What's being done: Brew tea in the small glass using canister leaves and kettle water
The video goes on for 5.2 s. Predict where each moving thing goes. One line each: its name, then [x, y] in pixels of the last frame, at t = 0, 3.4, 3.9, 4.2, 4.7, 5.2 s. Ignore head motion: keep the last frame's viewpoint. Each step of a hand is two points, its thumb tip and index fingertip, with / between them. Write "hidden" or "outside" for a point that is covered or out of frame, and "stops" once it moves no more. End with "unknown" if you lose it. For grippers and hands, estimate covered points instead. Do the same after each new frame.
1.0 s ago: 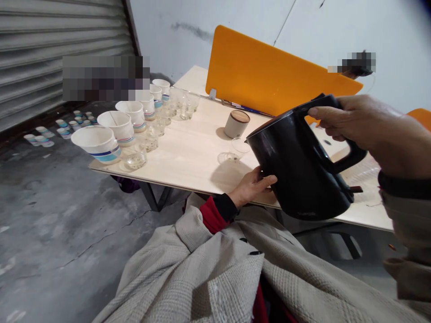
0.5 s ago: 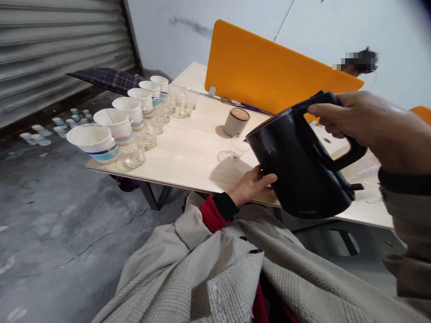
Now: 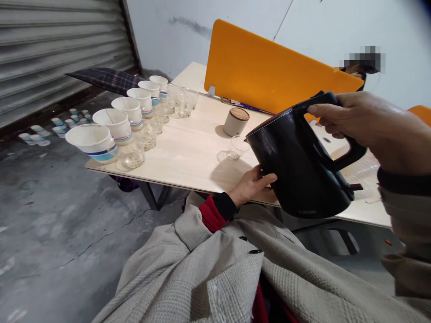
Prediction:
black electric kettle: [301, 161] hidden [286, 113] stops
left hand: [279, 175]/[277, 167] [271, 176]/[270, 171] [219, 151]/[211, 138] [232, 157]/[218, 136] [235, 161]/[227, 142] [235, 163]/[230, 150]

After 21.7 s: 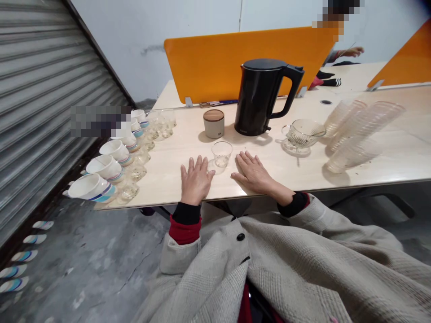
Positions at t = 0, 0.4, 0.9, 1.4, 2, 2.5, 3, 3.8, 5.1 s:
thin gold spoon: [312, 135] [312, 135] [312, 135] [312, 135] [312, 135] [309, 136] [253, 132] [225, 154] [225, 151]
right hand: [232, 174]/[236, 157] [230, 175]/[227, 159] [229, 173]/[237, 156] [228, 174]/[236, 157] [272, 147]/[284, 126] [316, 131]/[315, 137] [277, 124]/[273, 126] [234, 146]/[232, 149] [234, 142]/[233, 149]

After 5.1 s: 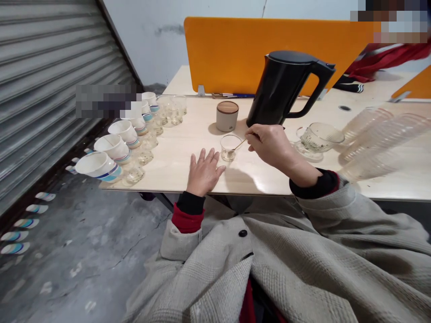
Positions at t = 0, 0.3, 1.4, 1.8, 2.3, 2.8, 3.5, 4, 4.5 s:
thin gold spoon: [238, 145] [238, 146] [326, 138] [334, 141] stops
right hand: [249, 137]/[246, 144] [246, 139]/[246, 147] [340, 134]/[336, 134] [335, 143]/[357, 127] [246, 168]/[254, 149] [238, 169]/[247, 152] [235, 168]/[240, 150] [239, 168]/[250, 151] [237, 170]/[251, 152]

